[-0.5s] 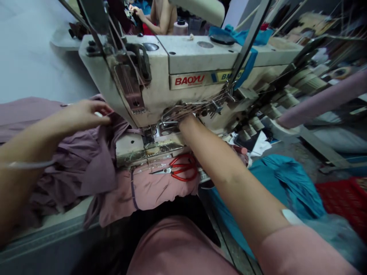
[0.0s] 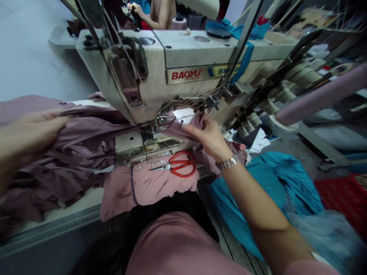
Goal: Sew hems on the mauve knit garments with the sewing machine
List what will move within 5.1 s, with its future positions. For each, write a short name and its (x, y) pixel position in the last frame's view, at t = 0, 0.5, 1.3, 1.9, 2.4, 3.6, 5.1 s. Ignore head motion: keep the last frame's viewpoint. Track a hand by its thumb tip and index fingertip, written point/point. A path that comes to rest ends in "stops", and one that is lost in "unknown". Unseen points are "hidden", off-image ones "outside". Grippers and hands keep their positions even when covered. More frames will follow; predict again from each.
mauve knit garment: (109, 124) (120, 130) (125, 138) (125, 135) (122, 135) (122, 132) (122, 127)
right hand: (183, 122)/(187, 120) (233, 123)/(220, 125) (171, 156)/(160, 148) (164, 157)/(158, 147) (160, 157)/(152, 147) (153, 152)/(149, 140) (157, 143)/(149, 139)

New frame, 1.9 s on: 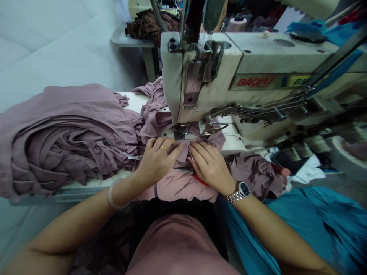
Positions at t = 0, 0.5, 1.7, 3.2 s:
mauve knit garment: (161, 130) (158, 130) (159, 127) (159, 122)
left hand: (176, 155)/(182, 145) (173, 157)/(181, 145) (174, 151)/(179, 141) (172, 146)/(179, 140)
right hand: (192, 160)/(188, 148) (189, 159)/(184, 147) (184, 152)/(181, 140) (188, 144)/(180, 139)

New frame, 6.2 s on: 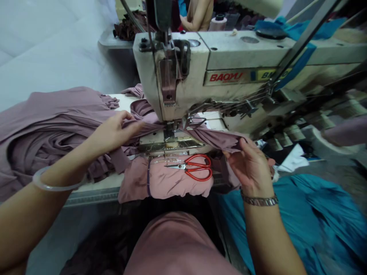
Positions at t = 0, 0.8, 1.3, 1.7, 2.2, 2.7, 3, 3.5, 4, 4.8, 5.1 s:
right hand: (240, 138)/(238, 134) (255, 141)/(246, 144) (190, 151)/(182, 136) (186, 154)/(178, 144) (189, 157)/(181, 150) (193, 152)/(185, 148) (186, 155)/(178, 142) (181, 155)/(175, 140) (177, 156)/(171, 142) (173, 154)/(171, 139) (174, 150)/(170, 137)

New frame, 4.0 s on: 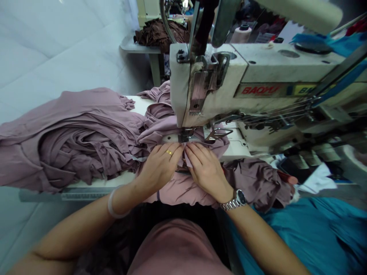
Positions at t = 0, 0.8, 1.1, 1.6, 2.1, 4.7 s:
red-handled scissors: (203, 180) (203, 180) (203, 180) (203, 180) (203, 180) (217, 198)
left hand: (177, 160)/(183, 147) (178, 157)/(184, 144) (177, 155)/(183, 145) (181, 157)/(184, 151) (182, 151)/(183, 144) unknown
right hand: (190, 163)/(185, 148) (186, 161)/(185, 146) (187, 157)/(185, 143) (189, 156)/(183, 149) (192, 150)/(185, 144) (224, 206)/(199, 187)

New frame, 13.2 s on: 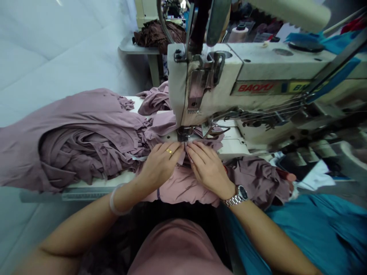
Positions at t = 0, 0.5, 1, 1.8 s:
left hand: (175, 157)/(183, 147) (173, 156)/(184, 145) (176, 154)/(183, 143) (182, 152)/(183, 145)
right hand: (192, 161)/(185, 148) (192, 159)/(185, 148) (188, 155)/(184, 142) (188, 150)/(183, 145)

